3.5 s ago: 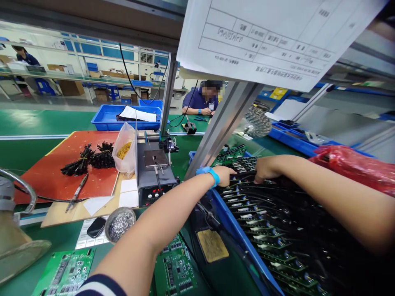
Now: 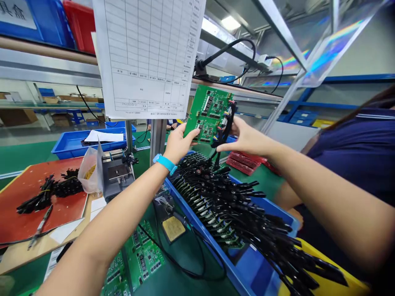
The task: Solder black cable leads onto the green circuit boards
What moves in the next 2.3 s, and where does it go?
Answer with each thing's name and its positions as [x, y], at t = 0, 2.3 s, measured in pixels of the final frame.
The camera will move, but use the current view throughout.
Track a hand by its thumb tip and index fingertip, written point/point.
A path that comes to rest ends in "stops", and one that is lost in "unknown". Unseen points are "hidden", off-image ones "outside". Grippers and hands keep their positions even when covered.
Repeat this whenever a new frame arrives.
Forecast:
left hand: [198, 131]/[198, 126] [181, 166]/[179, 164]
right hand: [215, 150]/[217, 121] [170, 160]/[173, 157]

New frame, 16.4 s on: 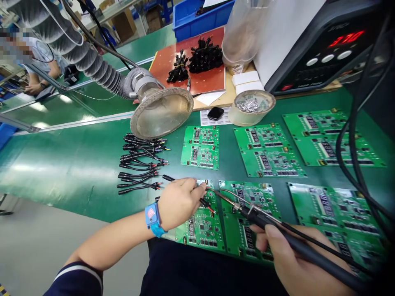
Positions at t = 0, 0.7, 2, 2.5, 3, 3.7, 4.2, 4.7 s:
soldering iron: [281, 233] [279, 230] [273, 224] [297, 235] [310, 265] [303, 272] [301, 272] hidden
black cable lead: [184, 183] [183, 185] [182, 184] [183, 182] [180, 193] stops
black cable lead: [185, 201] [184, 203] [185, 198] [185, 196] [181, 213] [182, 222] stops
left hand: [202, 194]/[205, 185] [201, 192]/[205, 186] [198, 193]/[205, 186] [200, 192]/[204, 186] [205, 221]/[207, 195] [212, 230]/[209, 218] stops
right hand: [266, 222]/[269, 230] [266, 223]/[273, 229] [261, 215]/[266, 224] [292, 234]/[313, 236] [298, 259]/[322, 275] [286, 258]/[288, 269] [287, 256]/[289, 269] unknown

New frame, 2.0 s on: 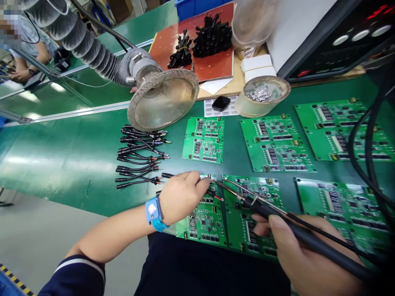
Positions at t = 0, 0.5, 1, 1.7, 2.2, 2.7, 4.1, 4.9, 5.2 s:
soldering iron: [283, 222] [308, 233] [318, 262] [311, 270] [309, 270] hidden hidden hidden [344, 235]
black cable lead: [183, 178] [184, 176] [183, 187] stops
black cable lead: [186, 193] [187, 192] [184, 213] [185, 220] [185, 221] [185, 221] [184, 217] [187, 221] [187, 221]
pair of black cable leads: hidden hidden hidden hidden hidden hidden hidden [133, 142] [118, 156]
left hand: [201, 187]/[208, 180] [202, 187]/[207, 181] [208, 217]/[211, 190] [215, 226]/[211, 213] [216, 226]/[211, 213] [217, 226]/[212, 214] [215, 225]/[212, 208] [137, 145]/[141, 142] [123, 149]/[117, 128]
right hand: [269, 212]/[274, 221] [303, 232]/[325, 235] [306, 256]/[331, 272] [293, 255]/[295, 266] [296, 253]/[296, 266] unknown

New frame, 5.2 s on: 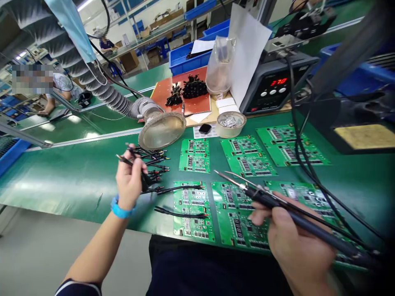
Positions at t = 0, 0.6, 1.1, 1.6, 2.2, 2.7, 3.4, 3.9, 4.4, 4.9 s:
soldering iron: [281, 210] [263, 189] [261, 202] [274, 209] [268, 219] [266, 220] [263, 216] stops
pair of black cable leads: [134, 164] [207, 190] [200, 200] [175, 199] [180, 207] [181, 208] [180, 208] [180, 211] [179, 208] [179, 199]
left hand: [138, 160]/[135, 147] [223, 191]/[223, 176] [216, 197]/[221, 186] [193, 201]/[197, 192] [201, 206]/[201, 195] [201, 205]/[202, 195] [197, 206]/[200, 195] [195, 204]/[198, 203] [197, 204]/[199, 201] [197, 199]/[200, 196]
right hand: [269, 206]/[271, 192] [231, 185]/[242, 164] [225, 192]/[232, 176] [254, 203]/[255, 189] [250, 212]/[252, 218] [248, 214]/[251, 219] [248, 209]/[250, 214] [253, 208]/[255, 212] [247, 210]/[249, 212] [245, 208]/[248, 211]

